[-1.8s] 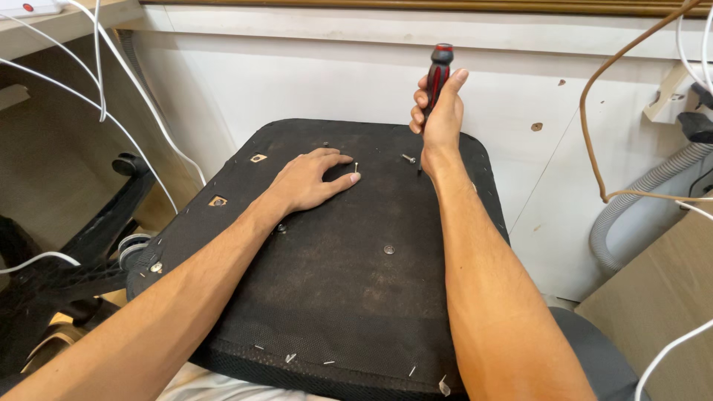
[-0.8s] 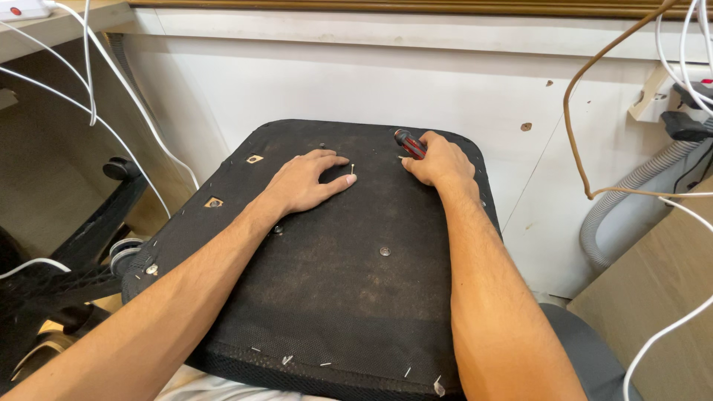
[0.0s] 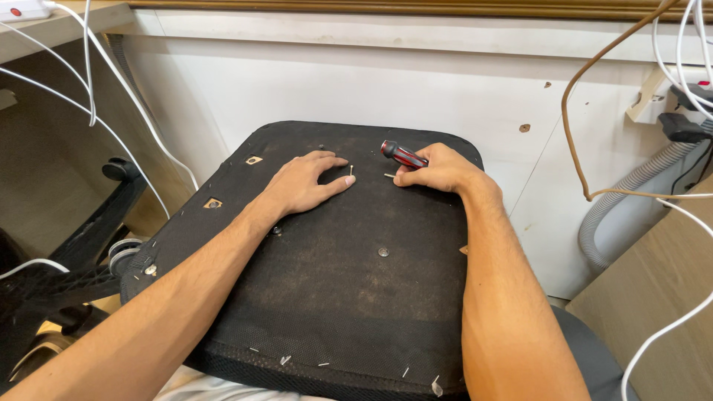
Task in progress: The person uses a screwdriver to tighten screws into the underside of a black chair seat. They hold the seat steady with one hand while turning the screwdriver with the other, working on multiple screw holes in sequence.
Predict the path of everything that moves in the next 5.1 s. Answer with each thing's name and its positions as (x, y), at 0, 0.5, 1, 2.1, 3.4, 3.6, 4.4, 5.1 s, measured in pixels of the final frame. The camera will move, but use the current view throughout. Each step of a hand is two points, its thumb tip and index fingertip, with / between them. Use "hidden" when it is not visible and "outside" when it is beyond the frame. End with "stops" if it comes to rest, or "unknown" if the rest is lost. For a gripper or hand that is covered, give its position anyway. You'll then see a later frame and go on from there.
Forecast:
red and black screwdriver: (423, 165) (418, 161) (431, 119) (369, 85) (361, 89) (357, 89) stops
small dark screw: (321, 147) (321, 147) (321, 147) (321, 147) (318, 148) (321, 147) (303, 141) (292, 148)
left hand: (351, 181)/(342, 163) (346, 173)/(326, 144) (348, 176)/(331, 156) (376, 181)/(363, 158) (376, 181)/(366, 159) (376, 180)/(367, 159) stops
right hand: (399, 184)/(405, 180) (406, 145)/(417, 169) (428, 89)/(429, 99) (362, 70)/(386, 45) (353, 63)/(365, 25) (346, 63)/(354, 33) (343, 64)/(343, 25) (345, 62)/(342, 16)

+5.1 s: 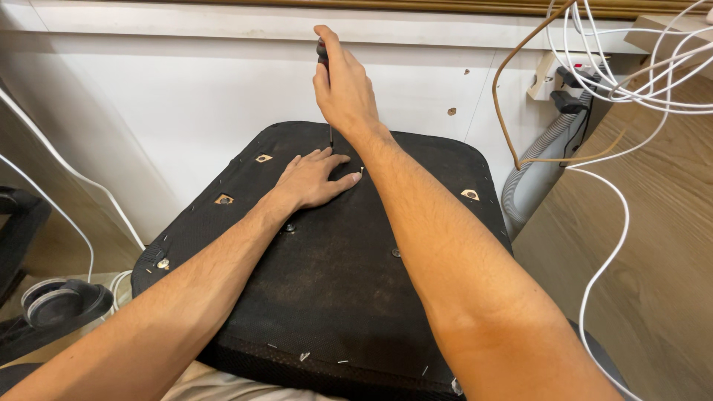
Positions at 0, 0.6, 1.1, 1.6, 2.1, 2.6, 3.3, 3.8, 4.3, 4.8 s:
right hand: (317, 64)/(315, 20) (317, 69)/(318, 27) (330, 68)/(330, 32) (325, 69)/(326, 27) (333, 69)/(334, 31) (321, 65)/(312, 24) (337, 63)/(339, 22) (336, 69)/(340, 32) (334, 69)/(333, 30) (335, 64)/(339, 28)

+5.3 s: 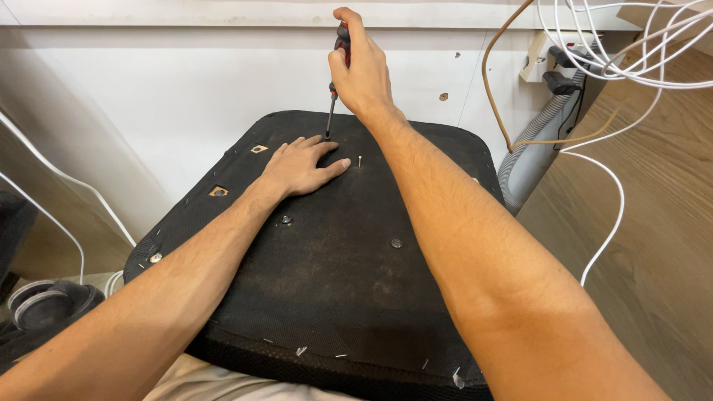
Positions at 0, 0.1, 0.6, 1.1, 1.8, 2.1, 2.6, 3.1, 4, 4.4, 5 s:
red and black screwdriver: (338, 76) (334, 75) (323, 77) (320, 77) (308, 78) (288, 94) (293, 93) (298, 93) (292, 95) stops
left hand: (347, 165)/(333, 145) (347, 164)/(333, 143) (347, 164)/(335, 144) (344, 164)/(332, 143) (316, 68)/(301, 63) (292, 76)/(282, 69) (304, 83)/(289, 75) (308, 85)/(302, 84) (297, 81)/(292, 80) (305, 84)/(294, 73) (296, 81)/(279, 75)
right hand: (338, 55)/(337, 12) (324, 52)/(331, 15) (316, 49)/(305, 9) (309, 56)/(309, 12) (354, 74)/(362, 63) (388, 113)/(390, 114) (389, 122)/(388, 123) (386, 124)/(386, 123) (353, 151)/(379, 104) (356, 152)/(379, 113) (380, 131)/(390, 119)

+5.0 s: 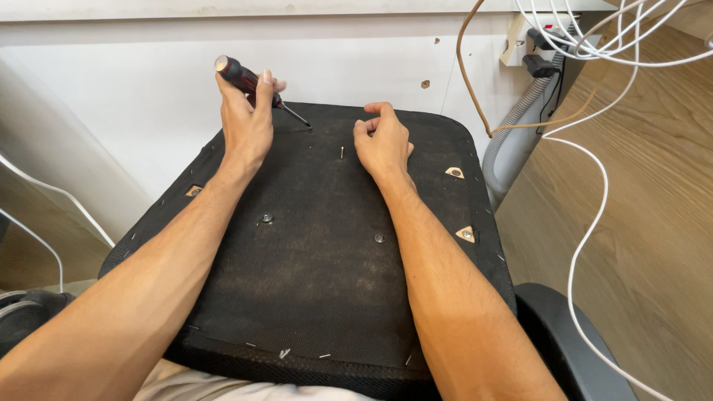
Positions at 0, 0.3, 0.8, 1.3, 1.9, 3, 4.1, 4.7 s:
left hand: (265, 75)/(248, 69) (259, 71)/(241, 58) (269, 76)/(258, 65) (282, 83)/(269, 68) (273, 73)/(264, 72) (276, 84)/(262, 82) (241, 71)/(257, 74) (283, 83)/(256, 63)

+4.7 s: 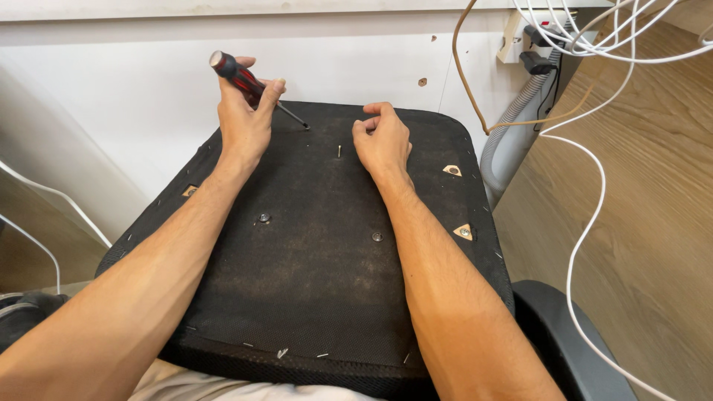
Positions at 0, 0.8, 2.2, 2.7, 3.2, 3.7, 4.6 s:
left hand: (279, 81)/(252, 61) (240, 65)/(242, 65) (256, 66)/(247, 66) (252, 62)/(249, 65) (250, 62)/(247, 65) (248, 65)/(247, 57) (244, 73)/(227, 70)
right hand: (357, 124)/(368, 112) (364, 126)/(385, 106) (362, 133)/(376, 116) stops

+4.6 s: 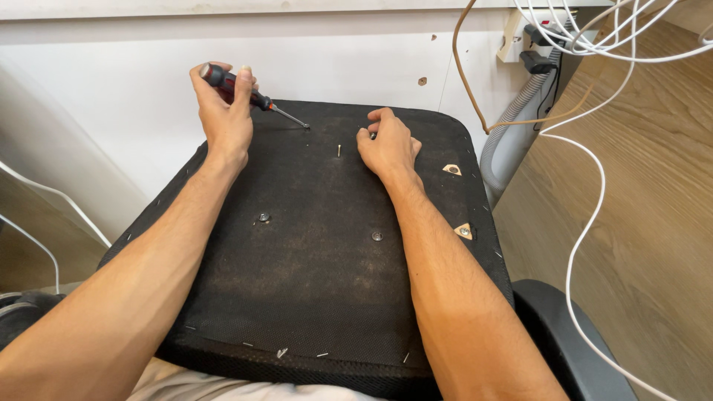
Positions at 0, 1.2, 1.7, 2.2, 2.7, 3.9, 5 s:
red and black screwdriver: (252, 96) (317, 76) (315, 73) (320, 77) (312, 77) (309, 65) (310, 67)
left hand: (244, 72)/(227, 69) (317, 148)/(298, 124) (313, 148)/(292, 110) (312, 148)/(292, 112) (312, 148)/(293, 113) (308, 148)/(291, 114) (310, 146)/(284, 119)
right hand: (364, 134)/(372, 118) (305, 65)/(334, 15) (304, 56)/(325, 7) (307, 63)/(324, 17) (298, 58)/(316, 12) (304, 42)/outside (304, 50)/(312, 1)

